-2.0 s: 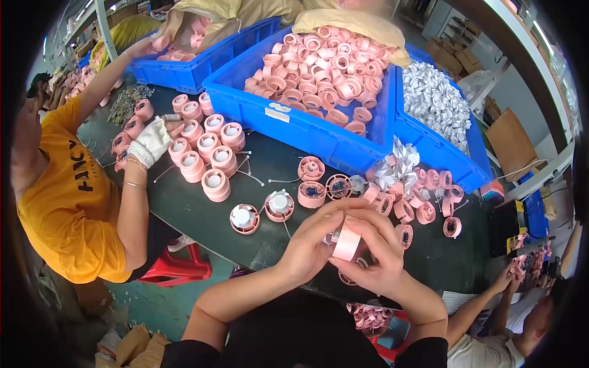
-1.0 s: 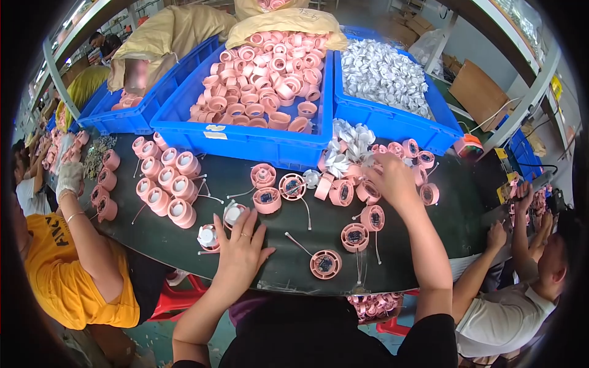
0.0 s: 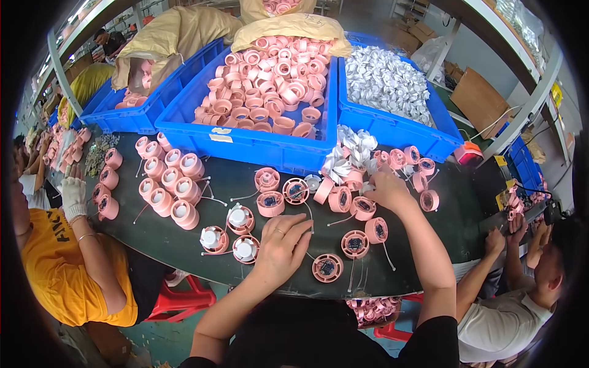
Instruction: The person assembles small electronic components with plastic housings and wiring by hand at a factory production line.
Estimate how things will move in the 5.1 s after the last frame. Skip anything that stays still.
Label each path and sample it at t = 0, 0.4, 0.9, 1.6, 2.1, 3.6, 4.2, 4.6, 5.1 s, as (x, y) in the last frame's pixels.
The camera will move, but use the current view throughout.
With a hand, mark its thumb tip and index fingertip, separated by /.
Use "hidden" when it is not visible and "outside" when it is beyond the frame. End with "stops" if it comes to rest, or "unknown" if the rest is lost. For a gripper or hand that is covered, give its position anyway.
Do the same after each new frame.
pink fan housing with wire: (327, 268) (327, 268) (326, 267) (295, 262) (291, 260) hidden (268, 233) stops
pink fan housing with wire: hidden hidden hidden hidden hidden (365, 188) (341, 182) (343, 193) (345, 207)
white plastic fan blade: (368, 188) (364, 192) (278, 252) (279, 251) (278, 256) hidden (267, 230) stops
left hand: (307, 236)/(308, 223) (315, 240)/(313, 212) (265, 240)/(288, 230) (267, 252)/(284, 225) (285, 264)/(280, 227) (317, 183)/(326, 170) (323, 176)/(326, 165) (308, 180)/(313, 164) (321, 199)/(322, 172)
right hand: (368, 194)/(375, 185) (365, 193)/(373, 192) (331, 287)/(317, 257) (290, 278)/(289, 244) (290, 276)/(286, 249) (359, 206)/(367, 180) (334, 198)/(341, 166) (335, 214)/(343, 176) (333, 224)/(347, 188)

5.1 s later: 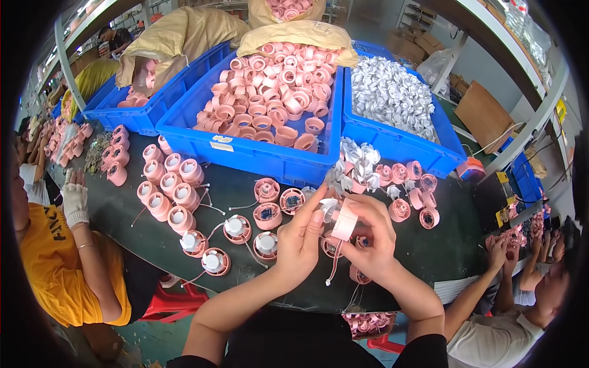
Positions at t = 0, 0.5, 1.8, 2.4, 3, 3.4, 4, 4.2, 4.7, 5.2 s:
pink fan housing with wire: (344, 223) (336, 225) hidden (299, 258) stops
pink fan housing with wire: (332, 244) (332, 244) (332, 244) (349, 237) (317, 240) (318, 240) (320, 242) (324, 246) (310, 261) (310, 261)
white plastic fan blade: (329, 210) (324, 214) hidden (298, 255) stops
white plastic fan blade: hidden hidden (339, 207) (292, 197) (301, 225) (300, 229) (307, 239) (312, 245) (312, 259) (312, 259)
white plastic fan blade: hidden hidden hidden hidden hidden hidden hidden hidden (382, 177) (338, 233)
left hand: (320, 214)/(322, 187) (322, 222)/(320, 191) (345, 220)/(340, 182) (286, 193)/(305, 187) (291, 226)/(314, 206) (287, 229)/(311, 204) (333, 257)/(317, 212) (334, 261)/(325, 220) (303, 269)/(321, 236) (340, 250)/(339, 218)
right hand: (331, 239)/(348, 205) (328, 237)/(342, 204) (349, 211)/(344, 203) (339, 249)/(346, 218) (310, 258)/(322, 215) (310, 259)/(322, 215) (318, 261)/(331, 222) (343, 255)/(333, 209) (378, 186)/(387, 170) (335, 241)/(331, 222)

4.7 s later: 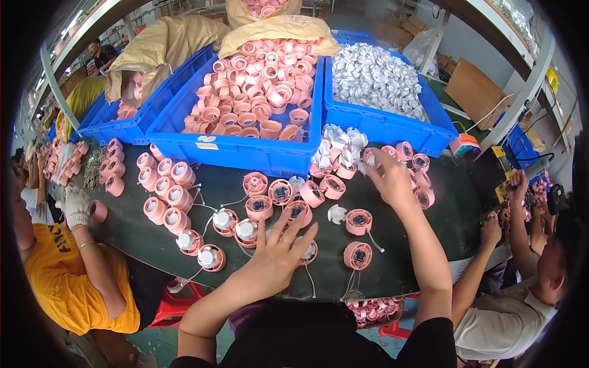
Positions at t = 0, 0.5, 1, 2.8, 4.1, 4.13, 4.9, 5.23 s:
pink fan housing with wire: (358, 222) (357, 215) (357, 210) (277, 248) (275, 242) stops
pink fan housing with wire: (358, 255) (358, 255) (358, 255) hidden (317, 241) (311, 246) (269, 247) (271, 242)
white plastic fan blade: (370, 160) (326, 220) (301, 222) (264, 244) (273, 240) stops
white plastic fan blade: (337, 214) (337, 214) (337, 214) (337, 214) hidden hidden (329, 215) (303, 243)
left hand: (297, 259)/(310, 224) (330, 237)/(324, 204) (294, 230)/(304, 216) (283, 266)/(260, 227) (266, 268)/(250, 228) (277, 272)/(263, 230) (284, 258)/(264, 232) (282, 251)/(270, 224)
right hand: (367, 170)/(374, 153) (324, 228)/(318, 209) (351, 226)/(356, 194) (300, 271)/(305, 223) (333, 240)/(320, 207) (329, 247)/(313, 212) (336, 222)/(333, 209) (310, 252)/(303, 224)

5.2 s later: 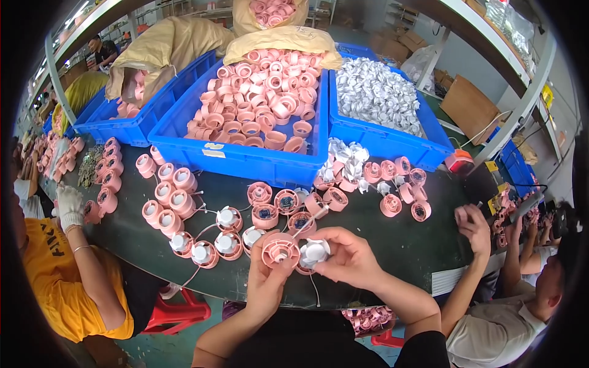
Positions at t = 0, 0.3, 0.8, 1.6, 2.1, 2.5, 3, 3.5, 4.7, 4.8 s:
pink fan housing with wire: (280, 252) (281, 259) (277, 269) (289, 268) (289, 265) (292, 268) (289, 280) (286, 282) (331, 260) (326, 261)
white plastic fan blade: (314, 253) (315, 250) (299, 255) (310, 268) (309, 266) (314, 273) (304, 284) (298, 290) (331, 258) (327, 259)
left hand: (289, 260)/(276, 234) (298, 264)/(275, 246) (290, 270)/(277, 244) (293, 270)/(292, 248) (295, 265)/(296, 244) (295, 266)/(303, 250) (283, 272)/(303, 256) (279, 276)/(298, 254) (285, 251)/(287, 232) (288, 242)/(289, 222)
right hand: (318, 262)/(311, 234) (321, 253)/(312, 234) (299, 276)/(292, 244) (310, 286)/(307, 254) (312, 278)/(306, 251) (317, 273)/(314, 261) (307, 287)/(312, 269) (302, 291)/(299, 273) (333, 280)/(330, 243) (353, 229)/(360, 211)

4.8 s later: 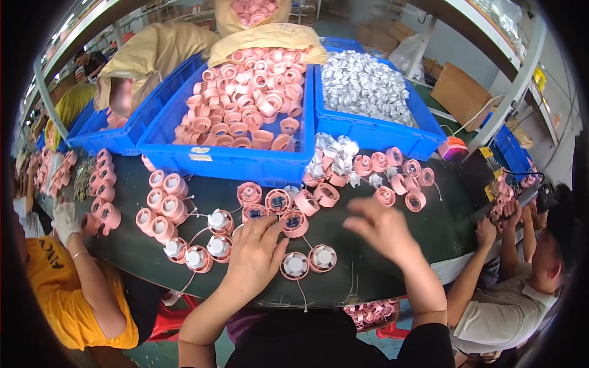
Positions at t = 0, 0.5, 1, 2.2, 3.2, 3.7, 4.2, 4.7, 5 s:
pink fan housing with wire: (385, 196) (362, 218) (351, 222) (279, 255) (282, 264) (244, 227) (228, 216) (215, 206) (208, 201)
pink fan housing with wire: (306, 202) (306, 202) (306, 202) (306, 202) (306, 202) (306, 202) (312, 201) (330, 205) (350, 195)
white plastic fan blade: hidden hidden hidden (263, 254) (266, 263) (230, 233) (219, 218) (210, 204) (205, 197)
left hand: (283, 242)/(283, 221) (345, 197)/(346, 189) (365, 182)/(366, 173) (260, 240)/(285, 215) (267, 243)/(291, 213) (257, 231)/(237, 194) (224, 183)/(214, 173) (227, 205)/(219, 185) (292, 204)/(281, 193)
right hand: (349, 225)/(356, 206) (359, 235)/(362, 207) (346, 236)/(350, 212) (285, 272)/(274, 235) (288, 281)/(274, 246) (284, 264)/(279, 218) (324, 216)/(315, 189) (328, 223)/(322, 195) (354, 180)/(342, 178)

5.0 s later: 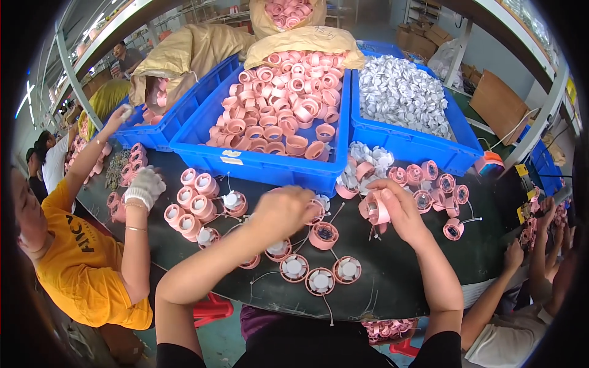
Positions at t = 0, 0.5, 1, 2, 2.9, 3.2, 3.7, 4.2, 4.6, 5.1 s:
pink fan housing with wire: (375, 208) (367, 201) (348, 227) (341, 236) (350, 246) stops
pink fan housing with wire: (368, 204) (368, 204) (368, 204) (368, 204) (368, 204) (372, 208) (377, 214) (381, 211) (380, 208) (375, 211)
pink fan housing with wire: (305, 210) (305, 210) (305, 210) (305, 210) (309, 203) (306, 200) (299, 195) (306, 213) stops
white plastic fan blade: (323, 202) (333, 206) (324, 224) (328, 230) (350, 243) stops
left hand: (317, 212)/(306, 201) (331, 215)/(331, 196) (326, 238)/(325, 204) (329, 254)/(323, 211) (313, 218)/(313, 194) (307, 210)/(306, 187) (301, 197)/(303, 182) (355, 208)/(357, 202) (344, 212)/(346, 201) (327, 211)/(340, 198)
right hand: (379, 193)/(368, 190) (366, 211)/(361, 179) (337, 244)/(344, 213) (332, 253)/(338, 220) (359, 261)/(359, 239) (375, 206)/(387, 196) (373, 226)/(375, 202) (380, 225)/(382, 200) (380, 224)/(382, 197) (374, 230)/(376, 201)

